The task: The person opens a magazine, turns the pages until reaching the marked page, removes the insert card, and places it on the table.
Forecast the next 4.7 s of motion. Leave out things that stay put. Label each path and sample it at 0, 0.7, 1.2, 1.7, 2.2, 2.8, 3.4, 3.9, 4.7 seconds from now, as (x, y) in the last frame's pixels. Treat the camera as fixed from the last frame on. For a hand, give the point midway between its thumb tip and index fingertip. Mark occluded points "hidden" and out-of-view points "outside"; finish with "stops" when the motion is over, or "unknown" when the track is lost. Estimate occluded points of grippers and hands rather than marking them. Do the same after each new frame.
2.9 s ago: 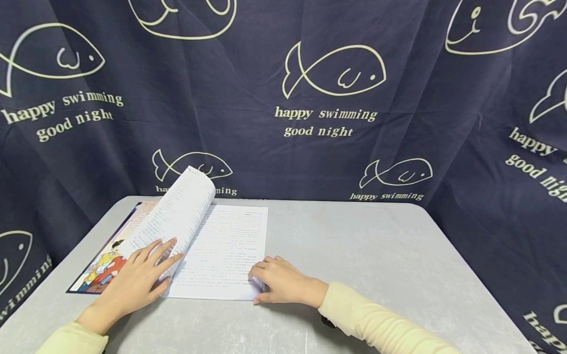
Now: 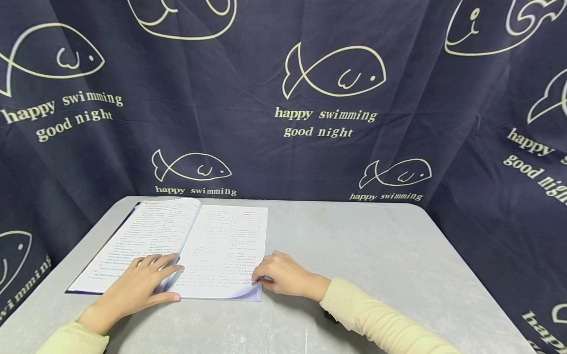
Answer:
right hand: (263, 286) (261, 282) (262, 282) (260, 285) (260, 292) (258, 282) (257, 275) (256, 272) (258, 258)

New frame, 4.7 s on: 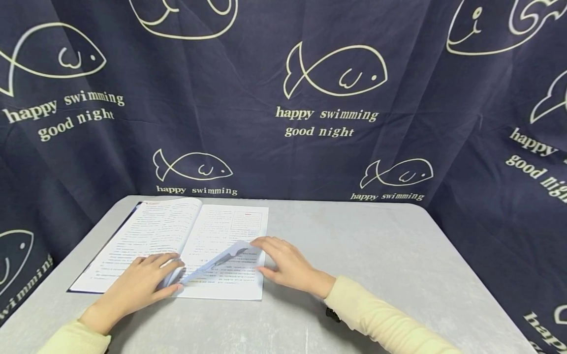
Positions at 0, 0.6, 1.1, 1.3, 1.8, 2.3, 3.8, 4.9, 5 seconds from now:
left hand: (187, 277) (183, 267) (179, 260) (179, 259) (182, 262) (184, 264) (182, 268) stops
right hand: (259, 258) (257, 270) (257, 283) (257, 287) stops

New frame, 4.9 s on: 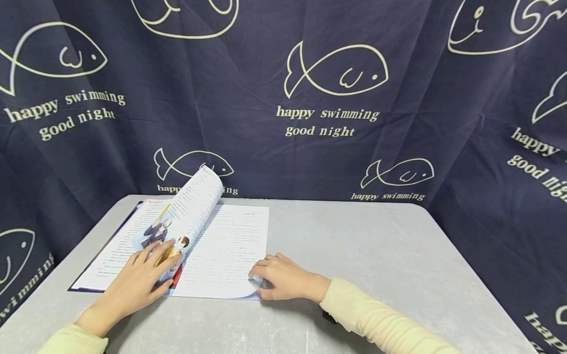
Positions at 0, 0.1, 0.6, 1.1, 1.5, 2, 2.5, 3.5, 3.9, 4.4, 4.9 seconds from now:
left hand: (181, 269) (181, 269) (179, 271) (179, 273) (180, 274) (187, 279) (190, 283) (191, 283) (190, 281) (190, 278) (188, 273)
right hand: (259, 287) (260, 287) (263, 288) (263, 287) (263, 286) (262, 284) (260, 276) (257, 269) (258, 269) (259, 261) (262, 256)

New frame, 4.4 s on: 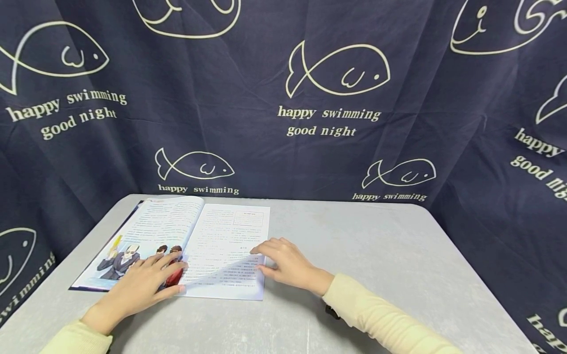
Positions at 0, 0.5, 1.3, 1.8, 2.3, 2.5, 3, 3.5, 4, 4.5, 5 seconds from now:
left hand: (190, 278) (188, 273) (183, 263) (183, 258) (186, 261) (188, 262) (188, 265) (188, 268) (186, 264) stops
right hand: (259, 262) (262, 257) (258, 277) (257, 284) (256, 288) stops

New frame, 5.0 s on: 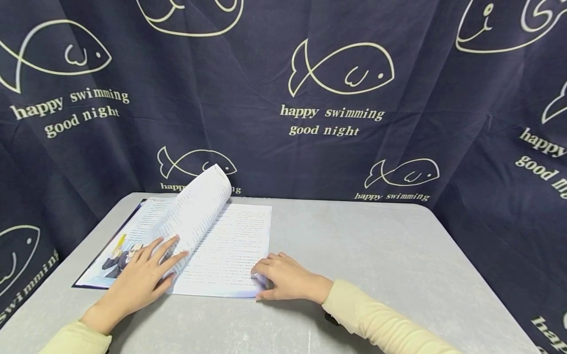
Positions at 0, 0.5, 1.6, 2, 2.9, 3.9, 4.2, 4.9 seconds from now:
left hand: (185, 264) (187, 265) (185, 274) (191, 277) (193, 283) (193, 278) (192, 276) (189, 265)
right hand: (259, 290) (263, 288) (264, 283) (265, 281) (261, 271) (263, 262) (264, 256) (264, 265)

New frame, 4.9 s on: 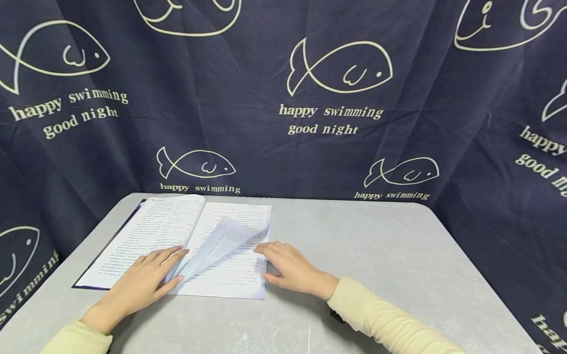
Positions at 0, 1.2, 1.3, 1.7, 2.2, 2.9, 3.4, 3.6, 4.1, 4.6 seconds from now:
right hand: (263, 264) (258, 285) (258, 286) (258, 288) (258, 289) (257, 288) (257, 287) stops

